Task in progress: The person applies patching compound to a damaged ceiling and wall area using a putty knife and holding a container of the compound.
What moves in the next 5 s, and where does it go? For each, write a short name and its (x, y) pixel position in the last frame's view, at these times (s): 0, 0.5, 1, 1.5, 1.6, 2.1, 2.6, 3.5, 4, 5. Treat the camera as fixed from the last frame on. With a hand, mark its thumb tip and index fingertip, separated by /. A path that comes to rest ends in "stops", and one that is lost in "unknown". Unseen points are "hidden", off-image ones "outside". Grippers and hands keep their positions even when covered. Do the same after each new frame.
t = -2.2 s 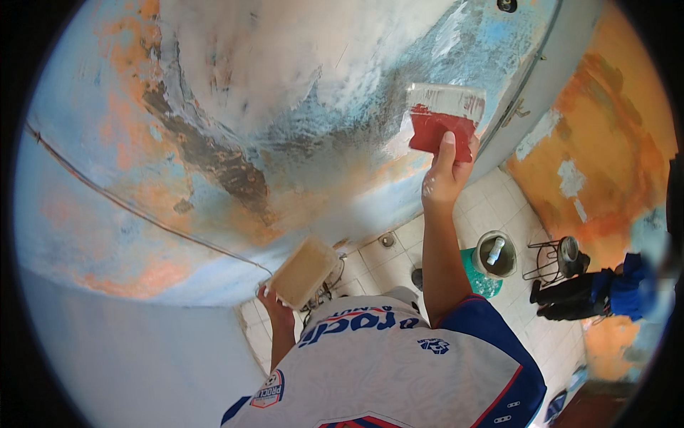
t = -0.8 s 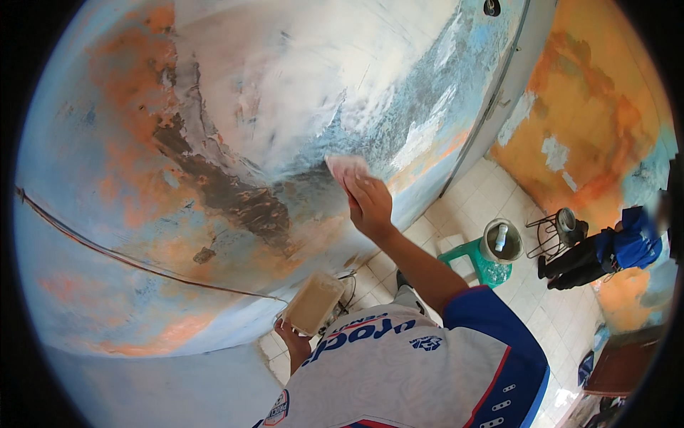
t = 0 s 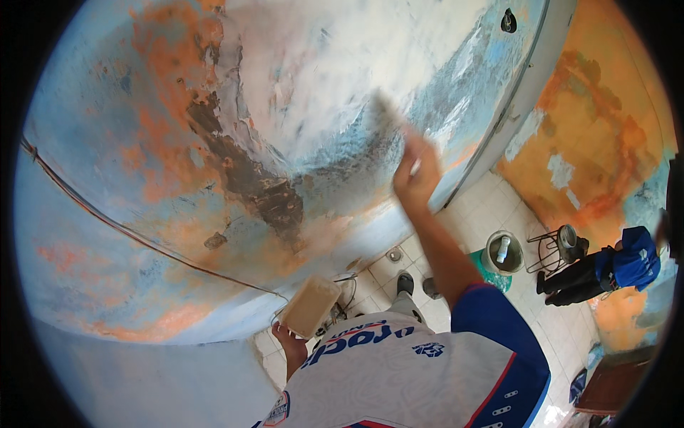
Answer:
red putty scraper: (404, 128) (347, 209) (396, 102) (458, 71) (421, 62) (447, 112) (375, 200) (444, 85) (404, 149) (354, 216)
rectangular plastic tub of compound: (310, 307) (314, 306) (314, 306) (316, 308) (316, 308) (319, 308) (325, 303) (322, 303) (321, 308) (328, 303)
left hand: (282, 323)/(279, 322) (285, 322)/(280, 322) (289, 321)/(281, 319) (289, 322)/(282, 321) (289, 322)/(282, 320) (290, 321)/(285, 319) (299, 318)/(290, 313) (294, 316)/(288, 312) (298, 321)/(290, 317) (302, 317)/(294, 316)
right hand: (410, 148)/(404, 135) (361, 211)/(351, 201) (385, 123)/(387, 95) (444, 93)/(456, 70) (417, 86)/(429, 61) (445, 131)/(445, 115) (389, 203)/(383, 189) (438, 116)/(437, 92) (407, 171)/(402, 153) (370, 217)/(357, 206)

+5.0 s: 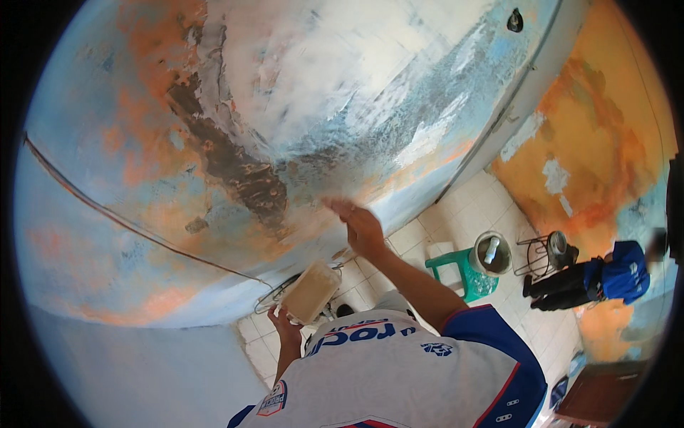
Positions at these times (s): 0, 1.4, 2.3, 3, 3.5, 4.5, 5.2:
red putty scraper: (338, 207) (472, 250) (461, 221) (433, 188) (448, 113) (350, 167) (336, 194)
rectangular plastic tub of compound: (310, 293) (412, 230) (424, 230) (360, 266) (301, 298) (283, 293) (289, 295)
left hand: (283, 307)/(275, 305) (393, 262)/(357, 261) (413, 235)/(364, 240) (337, 289)/(322, 293) (277, 317)/(268, 322) (269, 313)/(251, 305) (280, 316)/(256, 304)
right hand: (355, 209)/(341, 196) (482, 255)/(478, 253) (465, 211)/(456, 212) (448, 181)/(438, 175) (440, 135)/(453, 110) (352, 176)/(351, 166) (342, 204)/(340, 196)

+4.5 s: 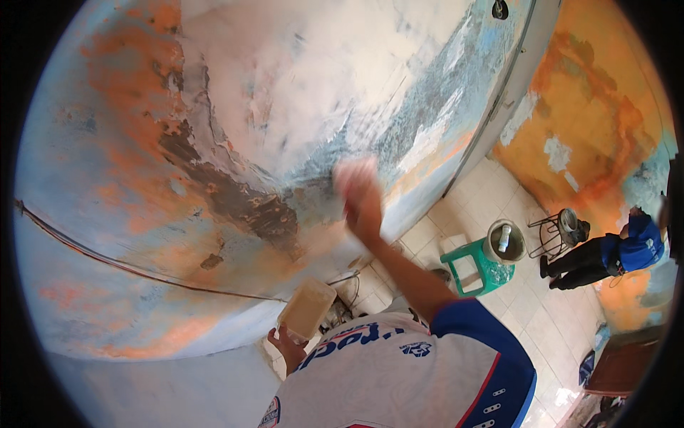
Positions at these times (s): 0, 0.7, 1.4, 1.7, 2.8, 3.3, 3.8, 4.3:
red putty scraper: (356, 182) (345, 210) (359, 213) (444, 72) (411, 171) (356, 227) (372, 155) (461, 64)
rectangular plastic tub of compound: (306, 310) (311, 311) (319, 309) (320, 313) (321, 312) (321, 307) (315, 305) (315, 307)
left hand: (294, 332)/(275, 325) (305, 333)/(280, 324) (303, 325)/(288, 322) (304, 331)/(286, 328) (296, 327)/(288, 328) (303, 328)/(295, 320) (287, 323)/(287, 321) (288, 323)/(285, 322)
right hand: (359, 190)/(357, 181) (352, 218)/(350, 212) (372, 217)/(369, 210) (442, 94)/(443, 91) (404, 182)/(403, 180) (368, 227)/(367, 225) (368, 176)/(366, 171) (452, 86)/(455, 85)

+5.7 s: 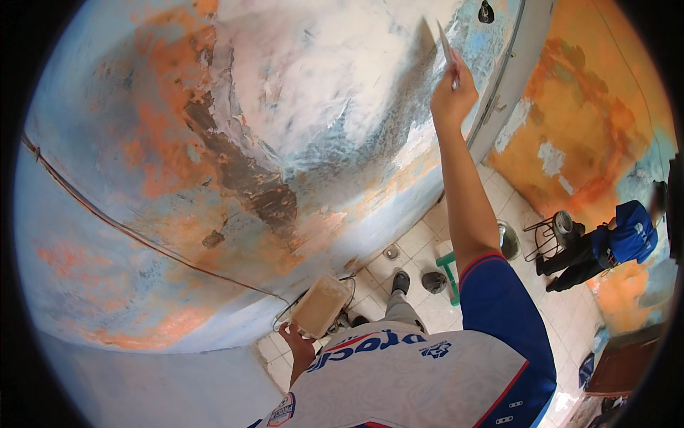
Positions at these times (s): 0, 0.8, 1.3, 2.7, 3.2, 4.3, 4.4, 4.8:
red putty scraper: (447, 51) (398, 103) (451, 74) (379, 92) (407, 90) (316, 243) (338, 182) (318, 241)
right hand: (443, 72)/(441, 59) (399, 125)/(399, 114) (441, 92)/(442, 80) (386, 123)/(382, 107) (404, 122)/(404, 109) (334, 247)/(317, 233) (353, 208)/(343, 197) (335, 246)/(320, 234)

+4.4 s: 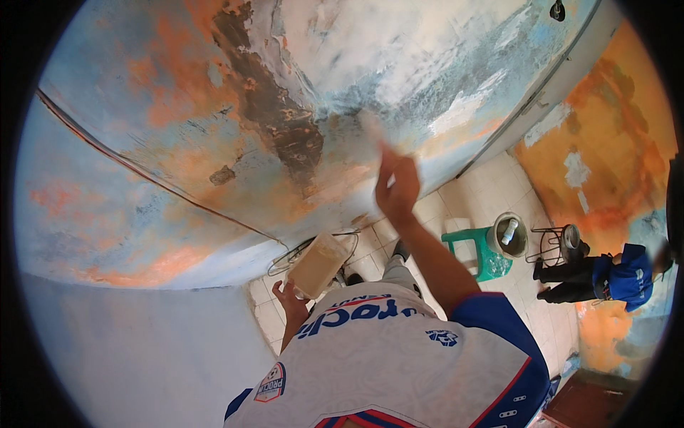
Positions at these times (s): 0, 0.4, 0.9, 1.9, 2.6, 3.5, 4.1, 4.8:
red putty scraper: (376, 134) (340, 191) (434, 204) (534, 250) (558, 240) (552, 267) (559, 257) (563, 261)
rectangular plastic tub of compound: (317, 265) (322, 260) (343, 254) (480, 266) (514, 264) (554, 266) (562, 256) (548, 252)
left hand: (294, 281)/(284, 279) (294, 273)/(285, 274) (318, 265)/(306, 265) (468, 271)/(450, 266) (500, 274)/(484, 268) (549, 288)/(531, 289) (556, 274)/(541, 275) (538, 272)/(521, 278)
right hand: (386, 165)/(378, 151) (356, 200)/(344, 185) (448, 221)/(447, 210) (542, 254)/(541, 245) (563, 241)/(560, 236) (555, 265)/(550, 267) (564, 254)/(558, 256) (569, 252)/(563, 252)

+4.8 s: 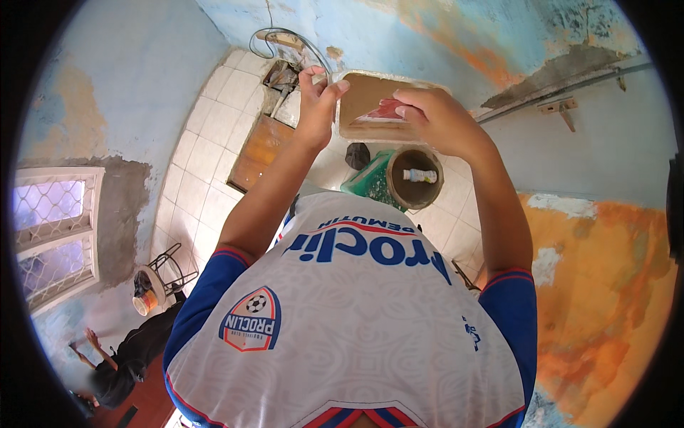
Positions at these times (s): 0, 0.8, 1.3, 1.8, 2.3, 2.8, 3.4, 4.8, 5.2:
red putty scraper: (385, 110) outside outside hidden hidden hidden hidden hidden outside
rectangular plastic tub of compound: (389, 107) (295, 49) (315, 40) (316, 27) (310, 25) (313, 23) (305, 32) stops
left hand: (342, 83)/(321, 70) (256, 51)/(253, 51) (273, 33)/(281, 38) (279, 24)/(288, 32) (274, 21)/(283, 29) (282, 21)/(282, 29) (275, 34)/(273, 42) (283, 43)/(275, 43) (284, 35)/(274, 40)
right hand: (403, 107)/(396, 100) outside outside unknown

